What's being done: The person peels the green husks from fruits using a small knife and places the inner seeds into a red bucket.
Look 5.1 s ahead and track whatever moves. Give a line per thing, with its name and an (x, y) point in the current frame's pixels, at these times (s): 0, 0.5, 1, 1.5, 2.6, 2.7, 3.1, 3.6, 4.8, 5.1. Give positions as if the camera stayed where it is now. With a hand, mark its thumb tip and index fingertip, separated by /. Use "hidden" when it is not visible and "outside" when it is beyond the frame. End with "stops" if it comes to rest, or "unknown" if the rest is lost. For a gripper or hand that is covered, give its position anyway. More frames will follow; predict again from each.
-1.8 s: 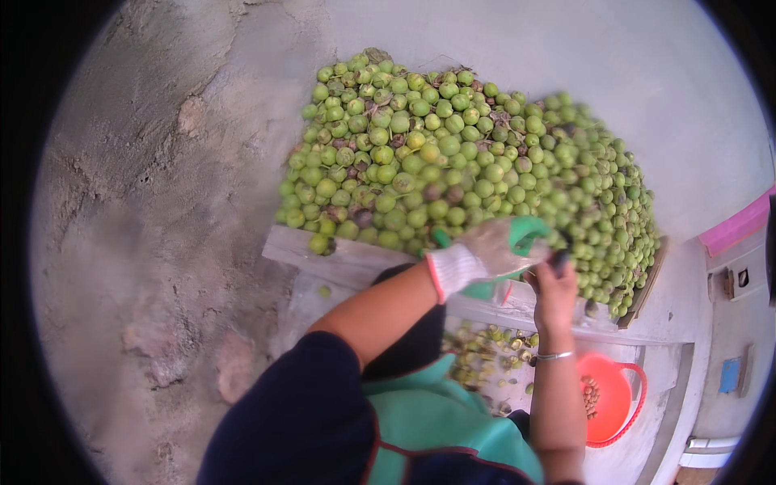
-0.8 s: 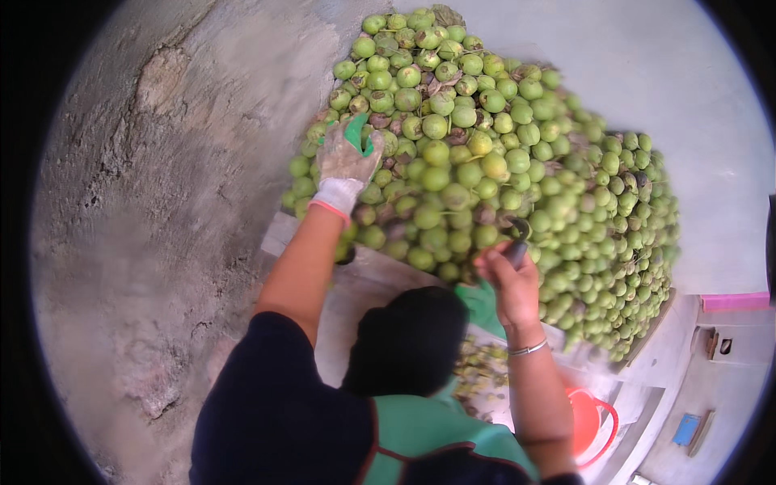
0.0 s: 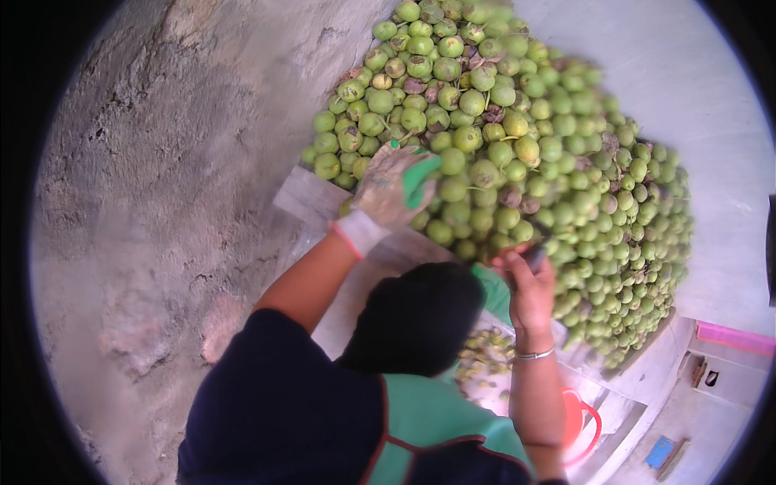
small curved knife with dark handle: (536, 250) (539, 251) (539, 250) (546, 268) (591, 392) (580, 397) (580, 409) (566, 399) (573, 393) (572, 395)
walnut with split dark husk: hidden hidden hidden hidden (582, 387) (579, 389) (568, 395) hidden hidden hidden
left hand: (429, 182)/(433, 157) (442, 188)/(452, 166) (470, 105)/(489, 93) (483, 108)/(529, 101) (589, 374)/(589, 381) (573, 383)/(570, 369) (575, 386)/(571, 388) (564, 378)/(563, 381) (542, 270)/(555, 253) (533, 261)/(542, 250)
right hand: (512, 252)/(517, 248) (512, 254)/(516, 248) (515, 252)/(519, 247) (523, 267)/(527, 261) (578, 391)/(592, 379) (568, 396)/(582, 389) (572, 406)/(578, 396) (559, 397)/(575, 392) (568, 392)/(573, 395) (566, 393)/(571, 396)

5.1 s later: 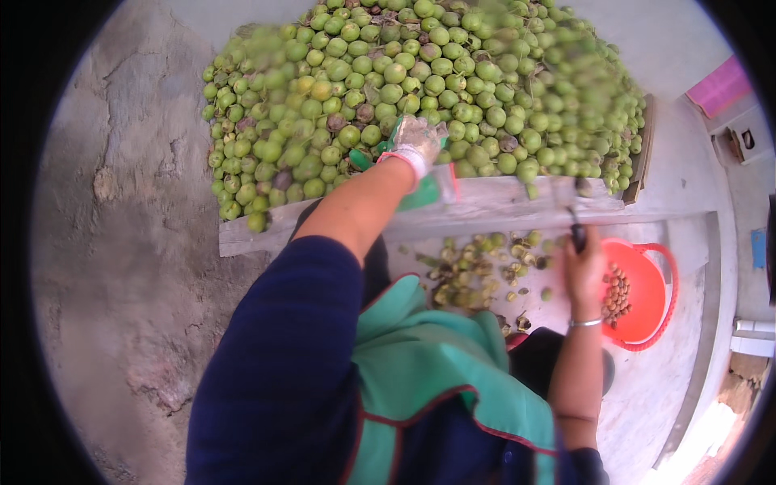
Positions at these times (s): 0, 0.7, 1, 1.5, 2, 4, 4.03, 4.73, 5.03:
small curved knife with dark handle: (577, 233) (554, 239) (548, 248) (528, 228) (539, 225) (513, 218) (506, 217) (453, 201) (441, 197)
left hand: (423, 150)/(425, 136) (507, 189)/(525, 190) (534, 178)/(549, 205) (520, 199)/(525, 203) (528, 172)/(546, 191) (245, 118)/(255, 118) (232, 121)/(242, 121) (235, 107)/(226, 103) (280, 77)/(279, 74)
right hand: (568, 237)/(577, 236) (544, 250)/(553, 233) (540, 258)/(552, 248) (520, 237)/(532, 239) (533, 233)/(538, 237) (511, 227)/(512, 239) (505, 226)/(508, 237) (448, 209)/(452, 214) (435, 205)/(442, 209)

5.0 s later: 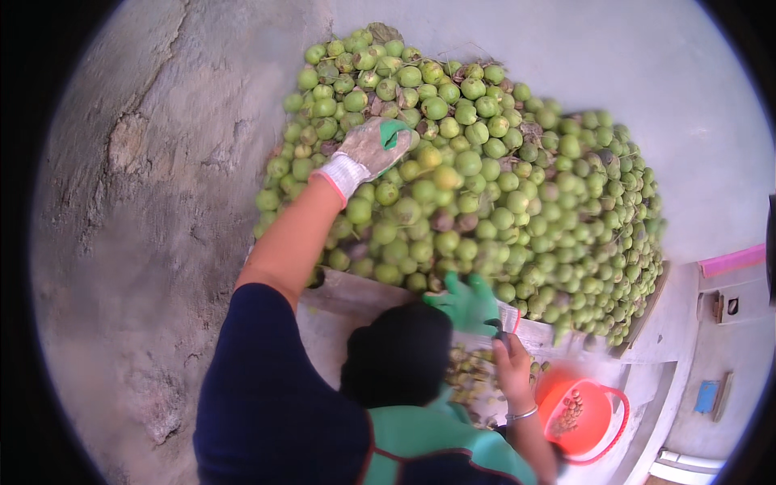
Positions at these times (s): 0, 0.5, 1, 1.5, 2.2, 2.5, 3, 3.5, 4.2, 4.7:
small curved knife with dark handle: (501, 336) (488, 325) (488, 334) (481, 342) (568, 353) (581, 381) (586, 412) (576, 399) (594, 405) (573, 386)
partly husked tan walnut: hidden (357, 93) (357, 93) (416, 118) (564, 209) (574, 387) (575, 416) (572, 395) (584, 400) hidden
left hand: (401, 126)/(395, 114) (393, 139)/(388, 116) (358, 101)/(341, 102) (360, 116)/(344, 106) (549, 227)/(573, 194) (564, 397)/(583, 380) (566, 413)/(593, 411) (570, 387)/(569, 375) (555, 389)/(555, 375) (587, 334)/(596, 297)
right hand: (495, 342)/(496, 344) (482, 333)/(484, 333) (483, 342)/(486, 343) (477, 348)/(481, 348) (548, 354)/(554, 359) (568, 385)/(571, 384) (577, 412)/(571, 408) (565, 399)/(572, 397) (586, 404)/(587, 400) (566, 385)/(571, 383)

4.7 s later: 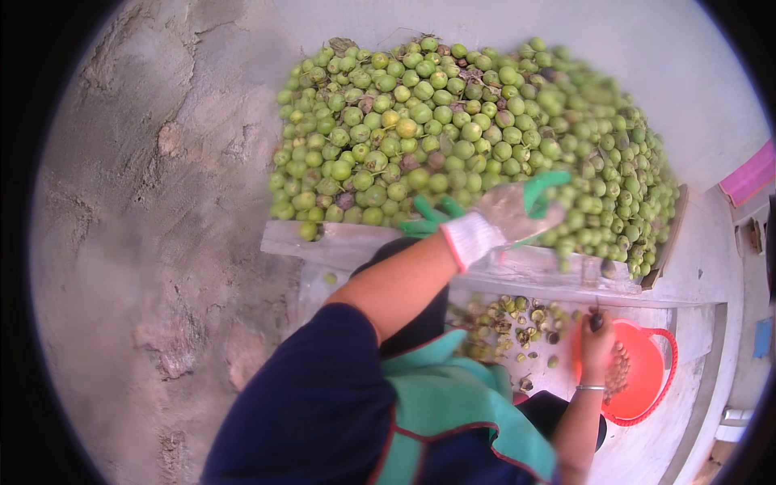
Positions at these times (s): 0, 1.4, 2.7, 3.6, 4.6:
small curved knife with dark handle: (597, 318) (517, 290) (493, 303) (579, 282) (604, 330)
walnut with cracked brown husk: hidden hidden hidden (520, 209) (583, 315)
left hand: (559, 217)/(559, 181) (297, 97)/(295, 93) (304, 100)/(305, 97) (499, 184)/(537, 197) (580, 309)/(583, 307)
right hand: (588, 318)/(593, 314) (510, 294)/(512, 291) (492, 311)/(490, 299) (560, 284)/(573, 280) (581, 323)/(587, 321)

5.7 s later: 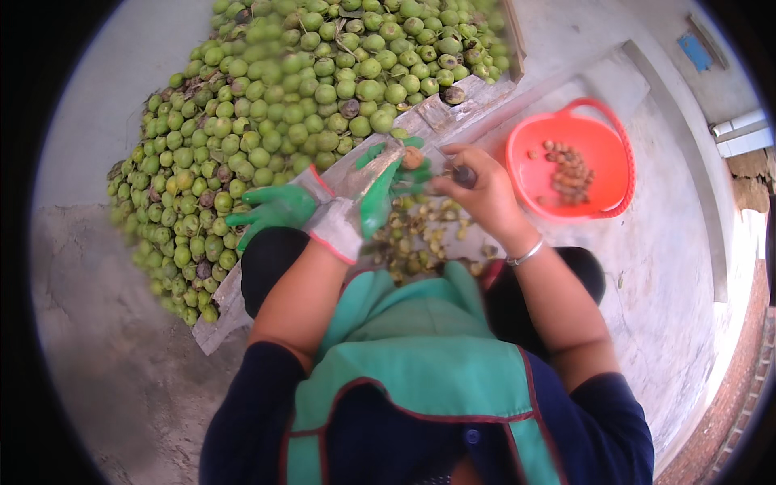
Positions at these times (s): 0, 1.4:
small curved knife with dark handle: (461, 175) (465, 201)
left hand: (404, 146)/(421, 151) (122, 222)/(116, 214)
right hand: (442, 187)/(458, 172) (459, 208)/(462, 203)

